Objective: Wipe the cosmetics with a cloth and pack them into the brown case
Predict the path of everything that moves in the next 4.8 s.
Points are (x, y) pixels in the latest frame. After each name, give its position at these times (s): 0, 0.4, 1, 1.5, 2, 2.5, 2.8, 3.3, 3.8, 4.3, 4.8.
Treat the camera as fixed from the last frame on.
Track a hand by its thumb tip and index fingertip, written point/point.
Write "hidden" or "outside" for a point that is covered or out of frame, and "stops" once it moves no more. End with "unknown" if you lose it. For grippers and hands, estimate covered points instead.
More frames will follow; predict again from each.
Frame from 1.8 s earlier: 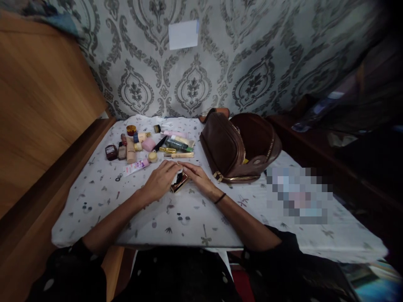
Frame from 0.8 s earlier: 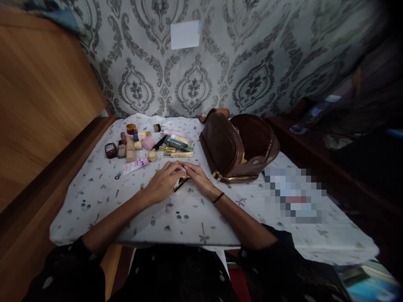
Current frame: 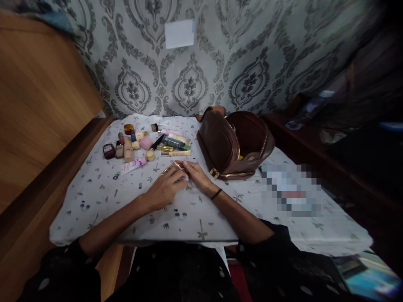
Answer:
gold square compact: (176, 168) (174, 174) (178, 166) (179, 172) (178, 175) (178, 176) (179, 176) (185, 178) (177, 172) stops
small white cloth: (185, 178) (169, 185) (166, 180) (168, 174) (165, 177) (165, 176) (170, 175) (179, 177) (188, 183) (175, 171) (178, 187)
left hand: (180, 183)/(188, 186) (162, 191)/(173, 193) (165, 176)/(169, 171) (167, 170)/(171, 167) (165, 173)/(169, 169) (164, 173)/(167, 171) (169, 171)/(172, 169) (179, 174)/(186, 171) (184, 191)/(194, 190) (175, 169)/(181, 165) (177, 185)/(186, 182)
right hand: (182, 161)/(172, 163) (178, 168)/(175, 161) (183, 164)/(180, 156) (179, 161)/(169, 170) (183, 158)/(173, 168) (182, 160)/(173, 168) (181, 160)/(174, 170) (183, 160)/(179, 173) (184, 159)/(176, 173) (182, 161)/(181, 174) (183, 161)/(183, 172)

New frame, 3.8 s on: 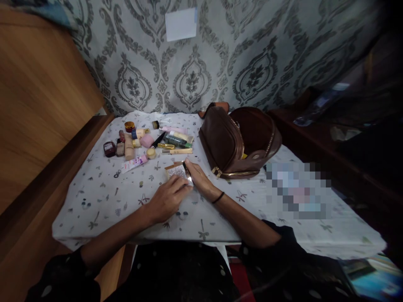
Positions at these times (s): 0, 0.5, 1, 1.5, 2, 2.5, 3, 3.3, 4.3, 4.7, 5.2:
gold square compact: (177, 171) (180, 174) (179, 171) (180, 172) (176, 173) (180, 171) (180, 168) (188, 175) (194, 165) (266, 102) (239, 126)
small white cloth: (188, 182) (175, 170) (178, 187) (173, 184) (163, 174) (168, 184) (185, 185) (183, 173) (176, 179) (183, 174) (184, 176)
left hand: (184, 191)/(194, 190) (175, 168)/(181, 163) (177, 184)/(186, 181) (173, 179)/(180, 176) (163, 171)/(167, 167) (167, 184)/(172, 184) (182, 185)/(190, 183) (182, 170)/(190, 167) (186, 162)/(185, 158) (189, 168)/(185, 166) (192, 171)/(186, 171)
right hand: (184, 157)/(177, 171) (182, 160)/(181, 173) (183, 160)/(183, 171) (183, 160)/(182, 171) (181, 161)/(180, 171) (188, 158)/(185, 169) (189, 158)/(186, 170) (189, 157)/(186, 170) (201, 163)/(200, 162) (275, 108)/(277, 91) (248, 124)/(245, 121)

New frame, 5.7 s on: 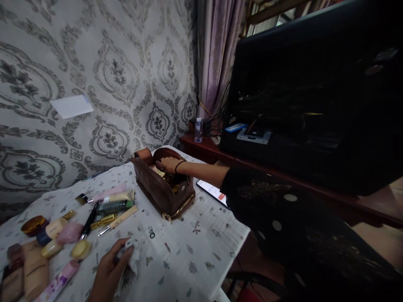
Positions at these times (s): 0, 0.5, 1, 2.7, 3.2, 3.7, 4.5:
right hand: (164, 168)/(162, 166) (164, 168)/(163, 167) (167, 170)/(164, 169) (165, 177)/(163, 167) (177, 190)/(168, 185) (175, 190)/(170, 185) (185, 186)/(186, 192)

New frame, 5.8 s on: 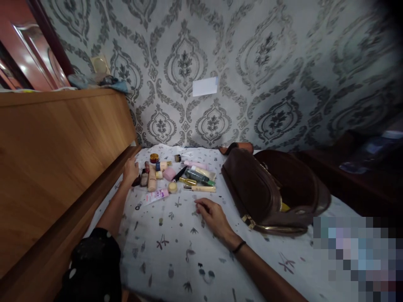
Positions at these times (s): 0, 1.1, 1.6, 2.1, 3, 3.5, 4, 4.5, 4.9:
small white cloth: hidden (148, 168) (148, 171) (146, 170) (193, 218) (189, 208) (181, 217) (181, 218) (178, 207)
foundation bottle with black cap: (144, 179) (144, 179) (140, 185) (139, 187) (196, 224) (193, 220) (193, 225) (194, 230) (193, 227)
left hand: (137, 163)/(139, 161) (147, 175)/(153, 163) (145, 177)/(152, 165) (147, 177)/(150, 165) (197, 218)/(203, 208) (193, 201)/(186, 201) (189, 196)/(183, 212) (190, 199)/(182, 216) (188, 199)/(183, 208)
right hand: (198, 204)/(193, 203) (199, 205)/(193, 205) (199, 206)/(193, 205) (198, 207)/(192, 205) (183, 227)/(188, 221) (186, 224)/(185, 218) (188, 224)/(188, 224) (185, 231)/(188, 225) (187, 225)/(189, 226)

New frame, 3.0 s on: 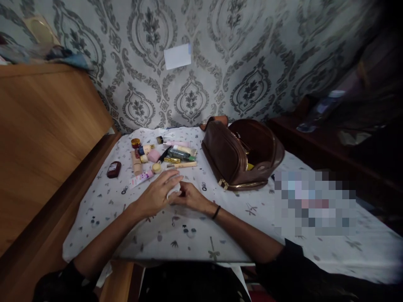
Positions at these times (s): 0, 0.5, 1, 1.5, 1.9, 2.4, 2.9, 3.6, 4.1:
small white cloth: (174, 190) (172, 182) (164, 192) (165, 192) (161, 184) (159, 185) (163, 186) (173, 187) (164, 185)
foundation bottle with black cap: (178, 195) (176, 192) (176, 195) (177, 200) (176, 197) (175, 193) (176, 193) (175, 188) (176, 185)
left hand: (177, 189)/(183, 180) (174, 175)/(169, 177) (170, 172)/(167, 187) (171, 174)/(166, 190) (169, 175)/(167, 184) (162, 171)/(168, 175) (166, 181)/(168, 176) (170, 192)/(179, 186) (163, 185)/(168, 180)
right hand: (167, 199)/(172, 194) (168, 196)/(169, 192) (170, 196)/(172, 196) (168, 202)/(173, 197) (169, 196)/(173, 198) (169, 195)/(173, 188) (171, 192)/(170, 188) (174, 192)/(171, 184) (173, 194)/(172, 183)

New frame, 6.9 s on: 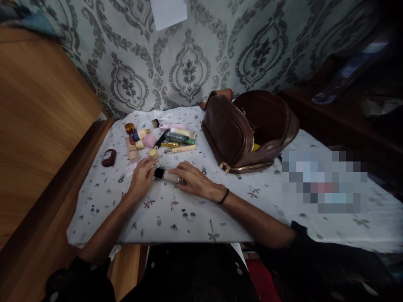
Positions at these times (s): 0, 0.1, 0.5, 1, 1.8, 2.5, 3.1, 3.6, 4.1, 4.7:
small white cloth: (153, 171) (153, 171) (157, 172) (155, 175) (153, 179) (154, 182) (179, 190) (151, 180) (150, 175) (174, 184)
foundation bottle with black cap: (169, 176) (169, 175) (171, 176) (163, 175) (169, 179) (168, 185) (161, 182) (167, 186) (163, 178) (160, 176)
left hand: (154, 166)/(161, 163) (155, 166)/(160, 164) (154, 173)/(160, 169) (183, 182)/(192, 178) (150, 180)/(156, 174) (148, 185)/(156, 178) (172, 192)/(183, 188) (151, 179)/(156, 176) (149, 175)/(152, 171) (168, 189)/(177, 183)
right hand: (178, 183)/(167, 173) (180, 181)/(167, 171) (176, 184)/(177, 176) (185, 180)/(173, 157) (175, 186)/(170, 178) (175, 200)/(165, 169) (177, 196)/(165, 164) (177, 200)/(164, 174) (176, 185)/(161, 178) (176, 191)/(168, 159)

